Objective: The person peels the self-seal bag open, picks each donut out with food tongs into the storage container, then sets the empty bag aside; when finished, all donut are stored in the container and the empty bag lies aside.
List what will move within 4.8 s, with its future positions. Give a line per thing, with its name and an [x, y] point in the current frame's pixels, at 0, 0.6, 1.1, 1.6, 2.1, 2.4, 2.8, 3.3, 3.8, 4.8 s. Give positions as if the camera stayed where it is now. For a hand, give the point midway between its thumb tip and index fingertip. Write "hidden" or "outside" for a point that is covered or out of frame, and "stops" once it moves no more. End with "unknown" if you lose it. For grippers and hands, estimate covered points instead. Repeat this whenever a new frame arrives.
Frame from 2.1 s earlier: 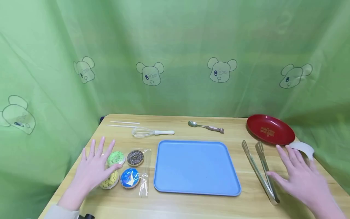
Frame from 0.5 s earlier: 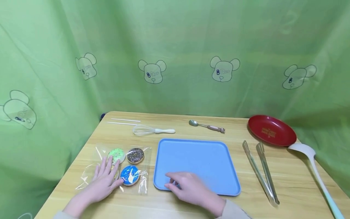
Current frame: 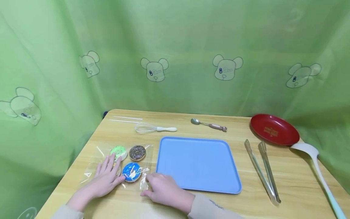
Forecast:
left hand: [133, 165] [124, 165] [123, 166] [123, 166] [122, 166] [119, 167] stops
right hand: [154, 188] [151, 185] [158, 183] [162, 186] [158, 167] [159, 166] [165, 165] [166, 159] [159, 156] [162, 150]

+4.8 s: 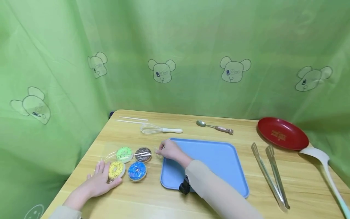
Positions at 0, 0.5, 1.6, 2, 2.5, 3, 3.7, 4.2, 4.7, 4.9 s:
metal food tongs: [272, 176] [272, 176] [272, 176] [272, 176] [272, 176] [272, 176] [272, 176] [273, 177] [274, 168] [270, 165]
left hand: [125, 169] [125, 168] [119, 166] [128, 158] [146, 153] [156, 158] [156, 158] [154, 156] stops
right hand: [167, 151] [169, 149] [180, 148] [203, 149] [238, 153] [270, 163] [287, 169] [282, 174] [286, 168] [282, 167]

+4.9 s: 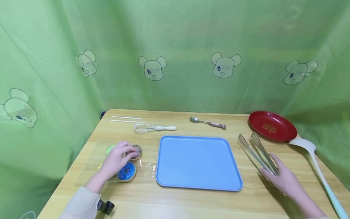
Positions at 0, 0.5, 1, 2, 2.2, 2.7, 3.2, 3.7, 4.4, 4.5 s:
metal food tongs: [261, 158] [252, 150] [241, 145] [206, 144] [195, 145] [178, 155] [170, 165] [160, 162] [154, 160] [154, 160]
right hand: [273, 159] [265, 155] [254, 152] [220, 149] [212, 149] [195, 158] [189, 165] [179, 162] [172, 162] [171, 161]

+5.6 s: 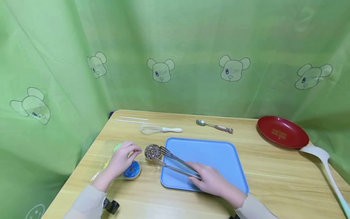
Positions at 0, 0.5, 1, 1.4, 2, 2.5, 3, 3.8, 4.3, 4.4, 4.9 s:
metal food tongs: [177, 165] [202, 165] [230, 167] [245, 172] [249, 173] [253, 169] [230, 161] [202, 161] [187, 164] [183, 163] [168, 167]
chocolate sprinkled donut: [153, 152] [176, 148] [205, 147] [220, 150] stops
left hand: [150, 151] [151, 151] [150, 151] [151, 151] [151, 151] [150, 151] [150, 151] [148, 148] [147, 147] stops
right hand: [195, 168] [219, 170] [246, 176] [260, 182] [266, 182] [268, 178] [246, 168] [217, 167] [203, 169] [200, 169] [187, 170]

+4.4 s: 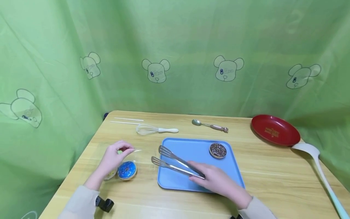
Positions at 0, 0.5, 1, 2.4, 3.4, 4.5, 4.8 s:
metal food tongs: [179, 164] [165, 168] [158, 170] [146, 171] [172, 167] [225, 178] [236, 181]
blue frosted donut: [127, 170] [127, 170] [127, 170] [120, 170] [142, 161] [193, 163] [203, 164]
right hand: [196, 169] [184, 170] [176, 171] [167, 171] [191, 169] [243, 183] [253, 188]

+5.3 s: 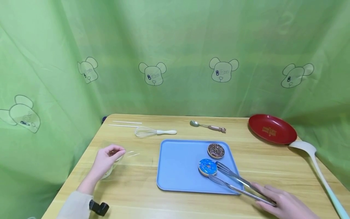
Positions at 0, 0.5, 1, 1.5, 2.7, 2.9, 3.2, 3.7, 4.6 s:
metal food tongs: [242, 184] [246, 184] [219, 174] [195, 169] [150, 166] [146, 164] [140, 162] [135, 161] [133, 162]
green frosted donut: hidden hidden hidden hidden [115, 150] [115, 150] [115, 150] [115, 150] [108, 154]
left hand: [134, 150] [134, 151] [135, 152] [136, 154] [136, 155] [136, 156] [137, 156] [140, 157] [140, 157]
right hand: [259, 192] [261, 191] [235, 180] [213, 174] [169, 168] [163, 166] [158, 163] [151, 162] [149, 163]

